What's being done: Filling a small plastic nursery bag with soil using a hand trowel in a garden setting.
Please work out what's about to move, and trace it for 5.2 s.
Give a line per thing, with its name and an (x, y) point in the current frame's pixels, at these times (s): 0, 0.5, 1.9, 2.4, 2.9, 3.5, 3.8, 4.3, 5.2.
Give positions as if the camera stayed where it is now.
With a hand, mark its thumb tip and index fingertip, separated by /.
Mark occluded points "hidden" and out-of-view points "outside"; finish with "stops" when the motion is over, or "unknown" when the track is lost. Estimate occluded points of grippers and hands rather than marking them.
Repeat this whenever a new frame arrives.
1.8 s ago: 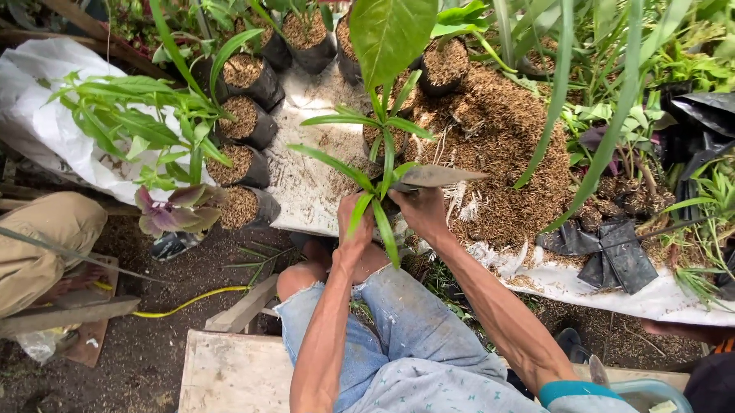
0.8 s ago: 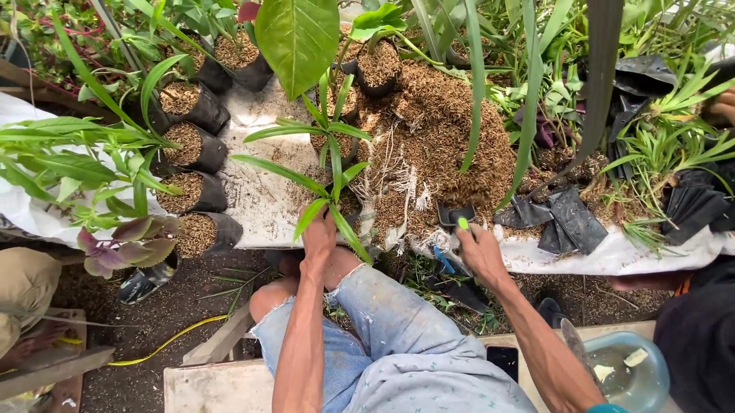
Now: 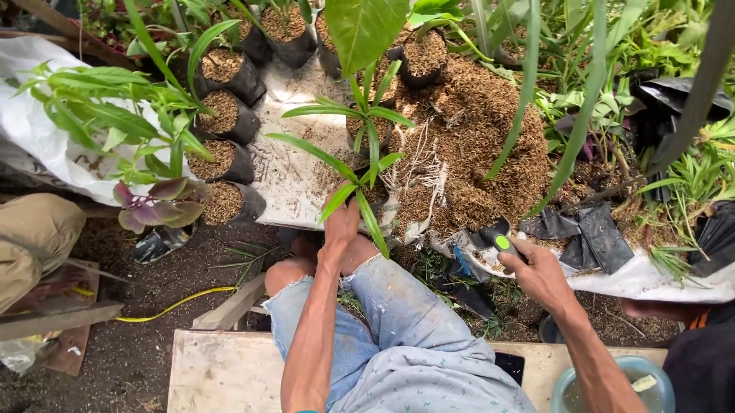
hand trowel with green-accented handle: (498, 239) (429, 201) (402, 183) (435, 182) (443, 169) (412, 162) (409, 163) (411, 170) (421, 174)
left hand: (358, 187)/(349, 177) (362, 205)/(354, 172) (373, 203)/(360, 176) (367, 209)/(355, 180) (380, 204)/(361, 175) (372, 211)/(362, 188) (365, 216)/(356, 192) (352, 227)/(357, 190) (355, 193)/(352, 183)
right hand: (502, 252)/(503, 239) (448, 218)/(452, 219) (429, 196)/(434, 197) (437, 207)/(435, 206) (398, 180)/(411, 162) (393, 186)/(389, 168) (392, 196)/(389, 179) (387, 189)/(384, 170) (395, 194)/(394, 175)

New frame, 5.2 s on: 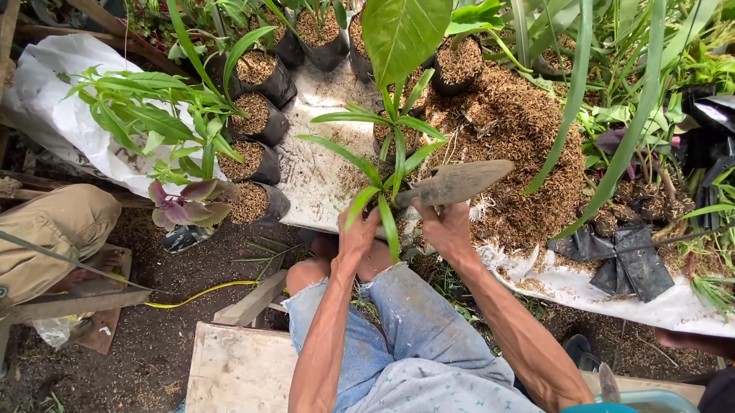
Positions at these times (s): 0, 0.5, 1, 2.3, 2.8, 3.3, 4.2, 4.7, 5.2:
hand trowel with green-accented handle: (448, 186) (482, 161) (524, 247) (445, 206) (448, 205) (475, 174) (431, 173) (513, 201) (508, 230)
left hand: (378, 200)/(375, 189) (374, 195)/(381, 181) (372, 200)/(389, 196) (377, 197)/(380, 186) (375, 207)/(378, 188) (387, 206)/(366, 179) (373, 210)/(379, 185) (378, 228)/(384, 210) (403, 226)/(402, 226)
right hand: (420, 205)/(419, 185) (455, 193)/(455, 192) (513, 265)/(507, 276) (460, 226)/(459, 213) (459, 233)/(461, 214) (426, 194)/(433, 185) (410, 193)/(413, 167) (497, 225)/(494, 220) (503, 254)/(495, 258)

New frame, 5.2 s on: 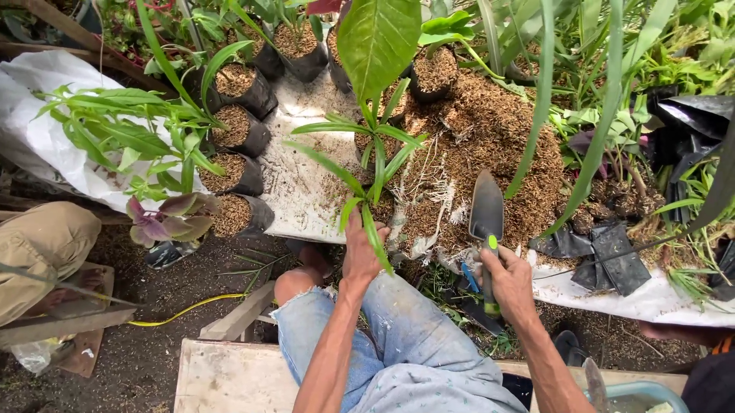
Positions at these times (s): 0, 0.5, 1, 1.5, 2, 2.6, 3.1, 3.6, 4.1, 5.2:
hand trowel with green-accented handle: (489, 229) (512, 233) (490, 200) (488, 224) (426, 211) (446, 186) (425, 150) (418, 166) (397, 166) (440, 165)
left hand: (387, 230)/(387, 230) (383, 207)/(343, 186) (380, 206)/(364, 180) (377, 212)/(371, 199) (360, 212)/(356, 186) (360, 223)/(362, 200) (361, 205)/(350, 189) (368, 214)/(371, 202) (376, 213)/(380, 212) (336, 203)/(358, 201)
right hand: (485, 253)/(478, 258) (507, 249)/(503, 262) (483, 216)/(477, 219) (492, 248)/(492, 237) (445, 231)/(442, 219) (443, 222)/(447, 206) (387, 173)/(393, 162) (389, 192)/(392, 178) (372, 187)/(383, 168) (403, 188)/(409, 176)

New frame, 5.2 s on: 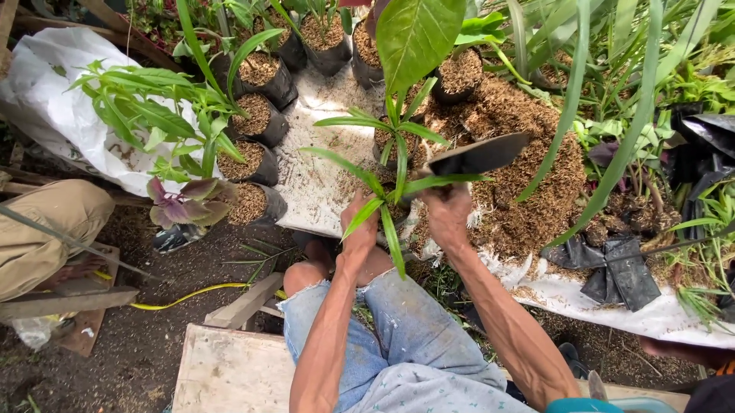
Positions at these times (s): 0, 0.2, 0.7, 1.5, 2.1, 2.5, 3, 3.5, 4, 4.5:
hand trowel with green-accented handle: (459, 165) (492, 178) (515, 209) (451, 230) (476, 201) (456, 177) (494, 202) (514, 226) (507, 217) (507, 217)
black nursery bag with a narrow-leaved seedling: (389, 209) (389, 207) (390, 208) (389, 208) (388, 207) (388, 206) (388, 210) (389, 209) (396, 211) (450, 191)
left hand: (349, 197)/(372, 196) (347, 212)/(380, 206) (377, 206)/(380, 200) (375, 212)/(384, 195) (387, 214)/(379, 194) (373, 208)/(375, 216) (379, 214)/(385, 213) (381, 219)/(360, 197) (383, 212)/(391, 212) (432, 174)/(427, 169)
right hand: (419, 185)/(427, 175) (474, 202)/(467, 202) (509, 228)/(498, 237) (459, 259)/(460, 246) (451, 225)/(452, 208) (411, 190)/(419, 178) (484, 228)/(485, 223) (518, 245)/(536, 225) (399, 239)/(407, 195) (446, 193)/(466, 162)

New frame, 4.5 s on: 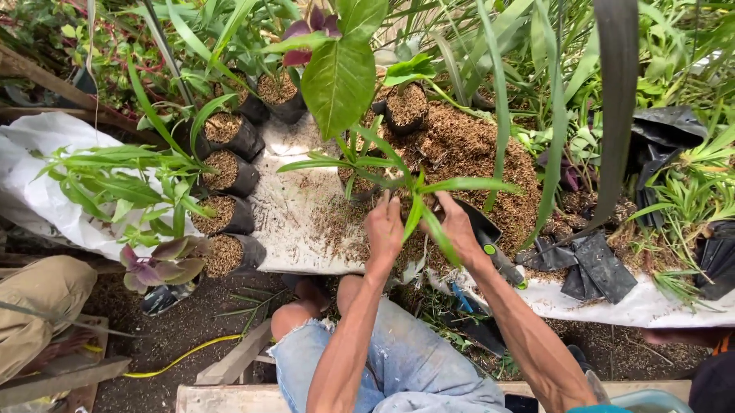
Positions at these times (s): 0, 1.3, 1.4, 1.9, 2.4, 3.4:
black nursery bag with a narrow-leaved seedling: (416, 216) (415, 166) (415, 165) (416, 165) (416, 165) (411, 170)
left hand: (396, 202)/(394, 198) (394, 159)/(398, 165) (394, 163)/(399, 169) (406, 177)/(392, 178) (410, 173)/(401, 174) (408, 311)/(424, 299)
right hand: (411, 218)/(427, 187) (409, 166)/(420, 141) (408, 163)/(424, 141) (408, 169)/(426, 147) (410, 173)/(425, 147) (411, 306)/(398, 282)

